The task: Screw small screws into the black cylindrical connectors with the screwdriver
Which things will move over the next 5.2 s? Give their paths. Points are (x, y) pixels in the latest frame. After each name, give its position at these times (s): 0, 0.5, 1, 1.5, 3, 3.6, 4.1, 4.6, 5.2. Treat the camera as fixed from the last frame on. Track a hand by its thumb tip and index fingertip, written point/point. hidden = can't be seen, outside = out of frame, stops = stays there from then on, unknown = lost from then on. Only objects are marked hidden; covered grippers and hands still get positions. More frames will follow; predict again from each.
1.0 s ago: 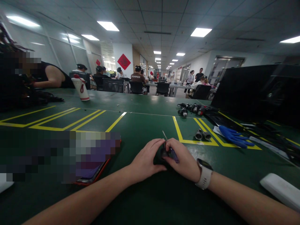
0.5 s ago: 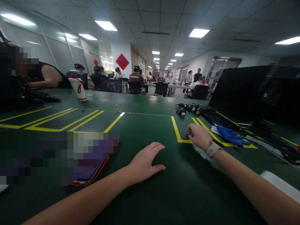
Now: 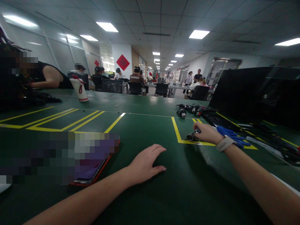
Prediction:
purple-handled screwdriver: (198, 130) (198, 130) (198, 130) (178, 168) (195, 202) (190, 210) (198, 187) (189, 214) outside
black cylindrical connector: (197, 135) (197, 135) (187, 134) (164, 185) (140, 216) (137, 208) (146, 178) (151, 183) (150, 187)
small black screw: hidden hidden hidden hidden (160, 224) (160, 224) (160, 200) (152, 185) hidden
left hand: (165, 170)/(167, 151) (165, 170)/(168, 152) (166, 168)/(168, 148) (167, 195)/(171, 174) outside/(136, 219) outside/(137, 208) (149, 192)/(155, 171) (151, 190)/(156, 172) (150, 189)/(158, 178)
right hand: (193, 133)/(194, 130) (196, 134)/(196, 130) (189, 136)/(191, 132) (166, 181)/(172, 174) (179, 192)/(183, 222) (174, 204)/outside (189, 176)/(185, 198) (178, 222)/(169, 214) outside

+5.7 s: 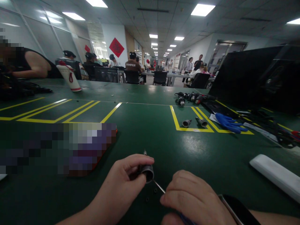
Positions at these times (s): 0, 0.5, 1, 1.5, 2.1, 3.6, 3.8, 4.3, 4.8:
purple-handled screwdriver: (178, 211) (188, 187) (183, 183) (191, 168) (179, 205) (191, 177) (187, 193) (182, 206) (182, 210)
black cylindrical connector: (147, 173) (144, 166) (145, 167) (146, 166) (148, 172) (148, 168) (149, 169) (148, 173) (149, 172)
small black screw: (155, 190) (155, 190) (161, 193) (149, 172) hidden hidden hidden hidden hidden
small black screw: (147, 199) (147, 199) (147, 199) (147, 199) (147, 199) (151, 166) hidden hidden hidden
left hand: (147, 176)/(156, 164) (148, 167)/(153, 156) (150, 168)/(153, 156) (149, 166)/(152, 155) (152, 171)/(155, 161) (151, 168)/(152, 158) (153, 169)/(154, 160) (147, 168)/(158, 165) (148, 168)/(157, 163)
right hand: (163, 223)/(159, 210) (174, 177)/(178, 202) (168, 174)/(175, 198) (181, 159)/(175, 173) (166, 222)/(162, 203) (179, 173)/(173, 181) (174, 197)/(165, 192) (171, 218)/(162, 199) (169, 222)/(162, 203)

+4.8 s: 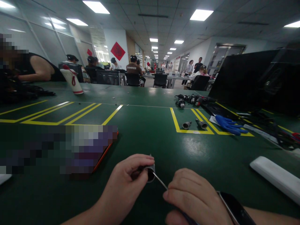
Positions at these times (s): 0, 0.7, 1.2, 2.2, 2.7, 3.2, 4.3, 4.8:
purple-handled screwdriver: (180, 209) (183, 142) (176, 144) (171, 147) (174, 145) (170, 141) (172, 146) (172, 144)
black cylindrical connector: (149, 173) (147, 139) stops
left hand: (148, 169)/(157, 165) (150, 143)/(151, 131) (155, 141)/(154, 135) (154, 141)/(154, 141) stops
right hand: (168, 220)/(161, 203) (175, 139)/(170, 143) (168, 142)/(164, 145) (164, 144)/(160, 148) (166, 142)/(161, 145) (168, 137)/(164, 141) (166, 142)/(162, 147) (167, 141)/(162, 145)

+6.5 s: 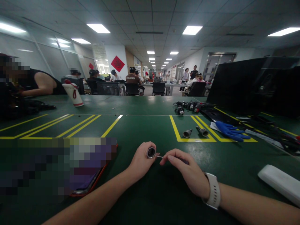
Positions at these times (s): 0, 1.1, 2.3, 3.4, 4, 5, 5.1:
purple-handled screwdriver: (171, 159) (177, 160) (177, 158) (175, 162) (172, 165) stops
right hand: (168, 155)/(162, 162) (170, 156)/(165, 163) (171, 154)/(166, 159) (168, 160)/(164, 165) (167, 166)/(161, 166) stops

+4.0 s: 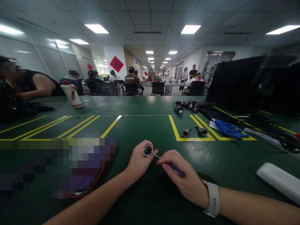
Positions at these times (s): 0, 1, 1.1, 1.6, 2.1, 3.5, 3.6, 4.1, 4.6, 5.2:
purple-handled screwdriver: (171, 165) (170, 167) (170, 167) (170, 168) (174, 168) (181, 159) (180, 158) (188, 159) (190, 191) (187, 196)
black cylindrical connector: (148, 151) (147, 150) (147, 150) (147, 150) (149, 152) (157, 188) (158, 191) (143, 173) (157, 182) (155, 182)
right hand: (165, 166)/(159, 166) (165, 168)/(157, 166) (165, 168)/(158, 167) (164, 169)/(158, 168) (168, 168)/(161, 172) (173, 154)/(173, 163) (172, 154)/(173, 160) (182, 155)/(184, 166) (181, 197)/(187, 207) (176, 201)/(184, 213)

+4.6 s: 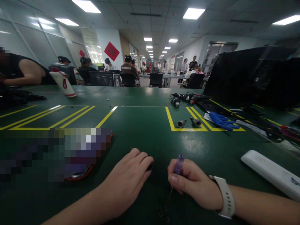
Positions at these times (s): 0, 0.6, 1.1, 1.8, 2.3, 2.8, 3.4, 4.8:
purple-handled screwdriver: (177, 172) (174, 177) (184, 179) (165, 200) (178, 186) (173, 186) (183, 186) (172, 208)
black cylindrical connector: (149, 166) (147, 167) (146, 164) (145, 170) (145, 168) (147, 169) (149, 168) (149, 173)
left hand: (149, 172)/(155, 170) (147, 168)/(154, 160) (148, 169)/(153, 155) (148, 171)/(154, 161) (150, 168)/(154, 159) (151, 170)/(155, 160) (150, 171)/(155, 158) (147, 172)/(159, 161)
right hand: (169, 177)/(174, 185) (164, 181)/(171, 190) (173, 183)/(169, 186) (156, 206)/(159, 207) (168, 189)/(176, 203) (162, 191)/(170, 201) (173, 189)/(166, 190) (170, 210)/(166, 217)

